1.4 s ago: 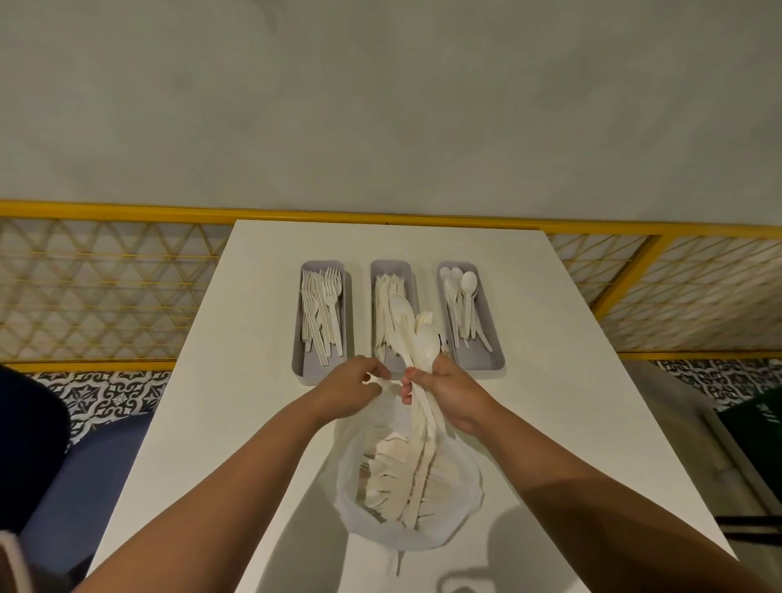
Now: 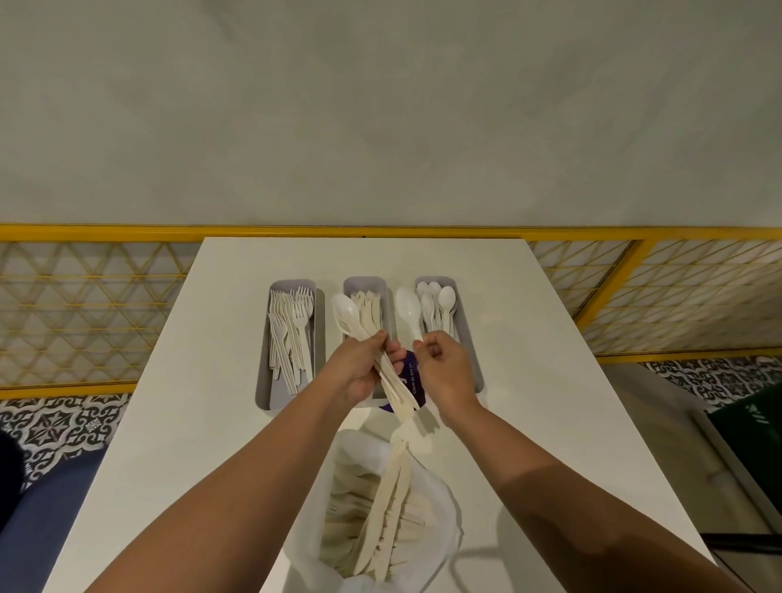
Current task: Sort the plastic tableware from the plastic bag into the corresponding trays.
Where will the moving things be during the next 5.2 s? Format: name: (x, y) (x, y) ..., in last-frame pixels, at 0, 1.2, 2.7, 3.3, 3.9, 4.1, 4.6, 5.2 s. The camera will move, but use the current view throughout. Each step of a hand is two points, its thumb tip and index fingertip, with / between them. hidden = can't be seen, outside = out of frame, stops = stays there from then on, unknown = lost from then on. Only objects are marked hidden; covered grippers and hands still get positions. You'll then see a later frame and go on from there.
bunch of white plastic cutlery: (378, 357) (375, 350) (315, 351) (324, 360) (332, 372) (339, 368) (343, 363) (338, 351)
white plastic spoon: (414, 330) (449, 306) hidden hidden hidden hidden hidden hidden
white plastic spoon: hidden hidden hidden (328, 323) (375, 298) (425, 280) (445, 318) hidden
left hand: (385, 332)/(395, 342) (386, 333)/(399, 326) (318, 334)/(335, 329) (339, 337)/(357, 339) (357, 345)/(370, 353) (363, 343)/(377, 352) (363, 339)/(380, 342) (352, 330)/(369, 326)
right hand: (420, 342)/(416, 348) (403, 319)/(401, 323) (372, 334)/(370, 320) (339, 301)/(334, 308) (381, 288)/(371, 290) (426, 272)/(417, 273) (448, 319)/(454, 306) (394, 307)/(389, 302)

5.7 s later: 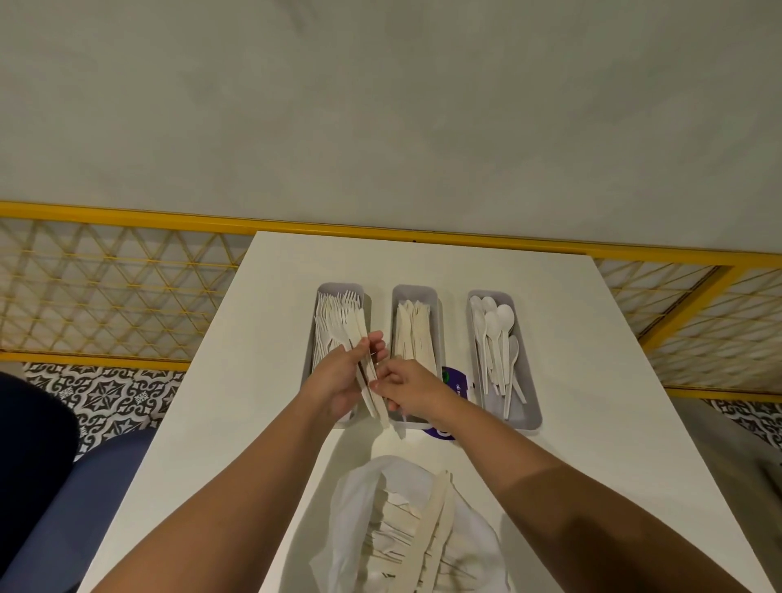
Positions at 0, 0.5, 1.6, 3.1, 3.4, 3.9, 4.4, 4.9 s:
white plastic bag: (411, 533) (411, 533) (411, 533) (417, 550) (408, 547) (401, 538) (403, 529) (406, 522)
cream plastic knife: (371, 373) (422, 347) hidden hidden hidden hidden hidden hidden
white plastic fork: (357, 364) (353, 368) (352, 333) hidden hidden hidden hidden hidden
bunch of white plastic cutlery: hidden hidden hidden hidden hidden hidden (395, 532) (417, 507)
left hand: (366, 339)/(384, 337) (357, 335)/(381, 341) (319, 369)/(318, 354) (358, 504)/(386, 456) (352, 505)/(379, 455) (342, 495)/(375, 449) (335, 493)/(367, 449) (320, 504)/(357, 464)
right hand: (372, 381)/(371, 384) (425, 349)/(425, 360) (363, 370)/(354, 364) (434, 525)/(435, 516) (395, 568)/(398, 513) (400, 557)/(395, 510) (405, 560)/(401, 511) (412, 539)/(411, 494)

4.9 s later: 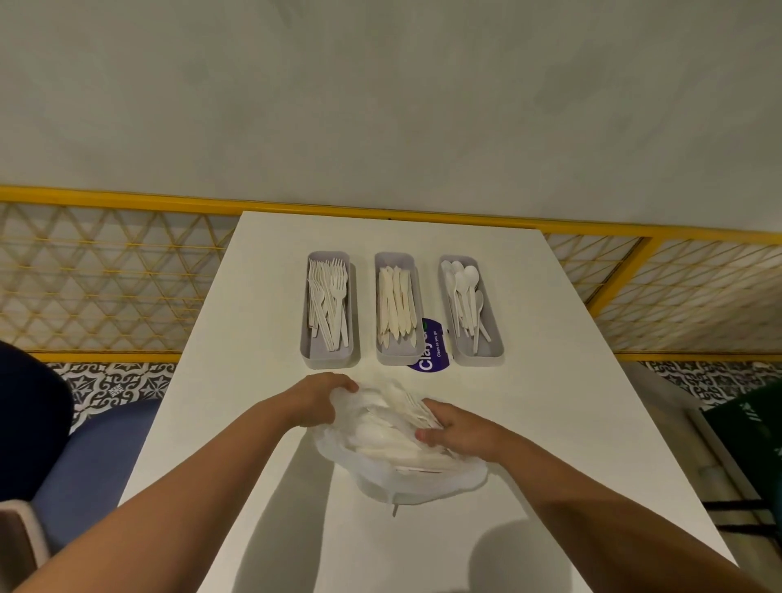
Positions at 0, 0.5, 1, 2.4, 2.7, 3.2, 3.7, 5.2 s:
white plastic bag: (397, 446) (388, 452) (378, 450) stops
bunch of white plastic cutlery: (409, 413) (419, 361) (430, 331) (376, 308) (365, 298) stops
left hand: (328, 418)/(357, 389) (341, 411)/(368, 389) (386, 343)/(379, 350) (387, 289)/(396, 290) (377, 280)/(393, 286) (371, 273)/(378, 285) (383, 273)/(384, 282) (376, 282)/(386, 273)
right hand: (407, 433)/(403, 408) (404, 362)/(404, 387) (415, 323)/(411, 335) (406, 299)/(394, 307) (399, 293)/(386, 301) (390, 280)/(381, 287) (386, 279)/(385, 286) (393, 271)/(385, 271)

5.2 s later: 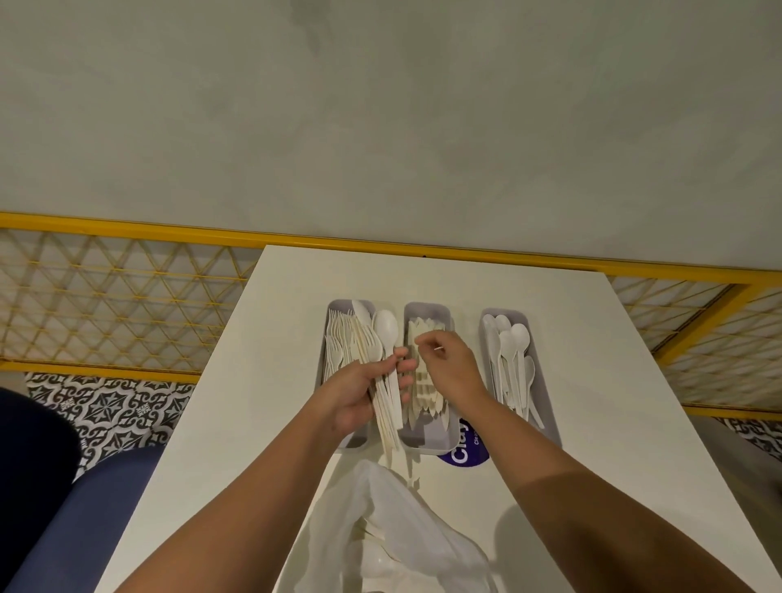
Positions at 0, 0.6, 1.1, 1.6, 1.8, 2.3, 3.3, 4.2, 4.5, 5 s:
bunch of white plastic cutlery: (381, 381) (415, 396) (422, 387) (425, 387) (427, 388) (439, 398) (446, 403) (397, 406) (346, 411) (301, 408)
white plastic spoon: (391, 361) (447, 363) (508, 372) (510, 366) hidden hidden hidden hidden hidden hidden
white plastic spoon: hidden hidden (423, 352) (428, 350) (432, 353) (445, 364) (510, 395) (508, 389) stops
white plastic fork: hidden hidden hidden hidden hidden hidden (451, 388) (403, 369) (392, 354) (357, 357)
left hand: (402, 361)/(414, 352) (442, 385)/(463, 378) (447, 371)/(456, 371) (442, 375)/(455, 363) (445, 374)/(459, 365) (457, 394)/(477, 386) (463, 391)/(474, 387) (407, 373)/(420, 379) (349, 370)/(361, 380) (305, 367)/(324, 373)
right hand: (424, 343)/(414, 340) (447, 345)/(430, 359) (514, 383)/(519, 357) (500, 373)/(497, 364) (461, 340)/(453, 349) (448, 352)/(434, 361) (511, 385)/(513, 369) (407, 393)/(415, 401) (401, 367)/(397, 372) (357, 378)/(353, 358)

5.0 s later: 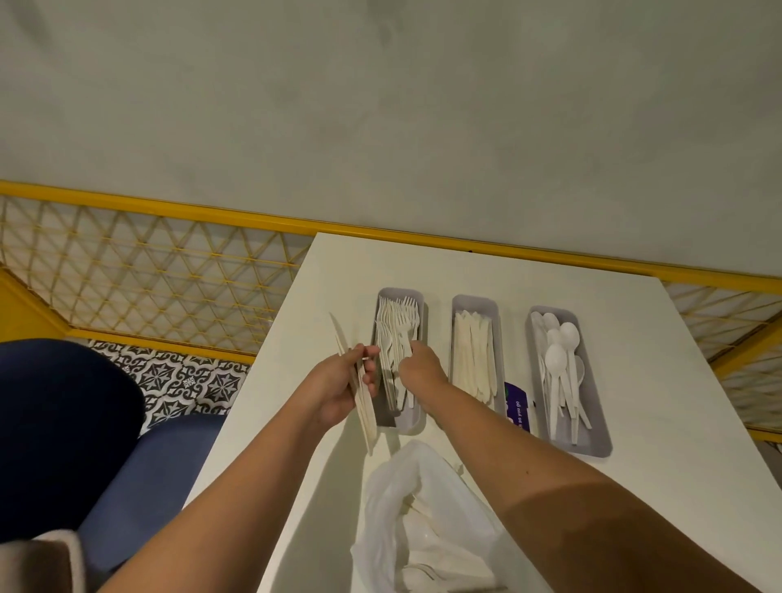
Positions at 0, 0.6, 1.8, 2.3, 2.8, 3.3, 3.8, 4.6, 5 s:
bunch of white plastic cutlery: (358, 385) (380, 374) (447, 374) hidden hidden hidden hidden hidden hidden
few cream plastic knives: hidden hidden hidden (469, 363) (479, 373) (478, 376) (486, 380) (475, 358) (472, 357)
left hand: (363, 347)/(381, 354) (385, 339)/(403, 340) (442, 330)/(474, 345) (462, 339)/(482, 347) (464, 341)/(479, 354) (462, 351)/(465, 351) (471, 355)/(470, 357) (447, 403)/(446, 364) (452, 397)/(453, 373)
right hand: (407, 363)/(402, 343) (404, 342)/(408, 347) (444, 360)/(432, 343) (470, 357)/(461, 359) (476, 355)/(459, 361) (483, 358)/(471, 368) (484, 349)/(475, 366) (486, 360)/(482, 351) (481, 367)/(473, 353)

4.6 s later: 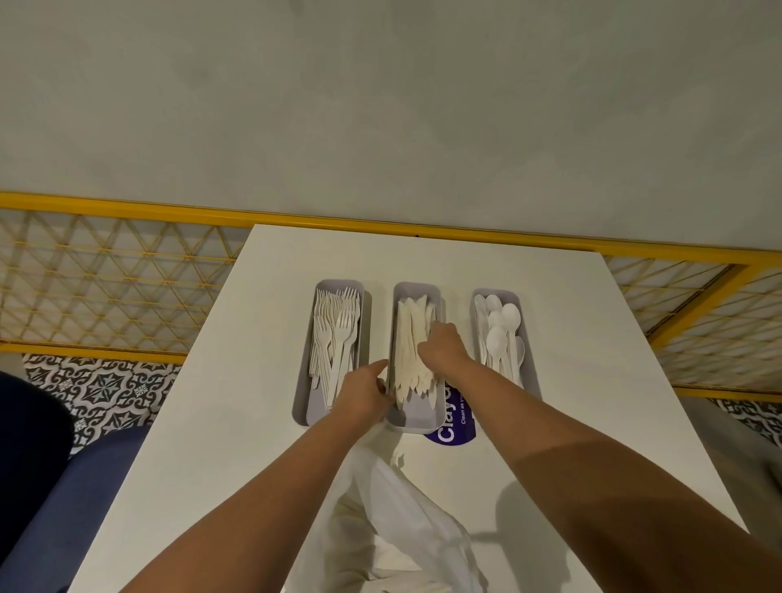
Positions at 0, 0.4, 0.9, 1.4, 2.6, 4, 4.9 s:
white plastic bag: (385, 528) (385, 528) (384, 574) (385, 541) (381, 542) (391, 549) (391, 549)
bunch of white plastic cutlery: hidden hidden hidden hidden (383, 530) (415, 433) (414, 393)
left hand: (386, 396)/(386, 356) (388, 390)/(390, 365) (364, 489)/(363, 483) (319, 499)/(346, 468) (336, 463)/(349, 460) (435, 418)/(430, 437) (417, 392)/(436, 393)
right hand: (426, 348)/(423, 338) (417, 357)/(411, 342) (374, 531)/(369, 537) (418, 534)/(394, 458) (409, 546)/(391, 516) (397, 448)/(387, 452) (441, 396)/(426, 406)

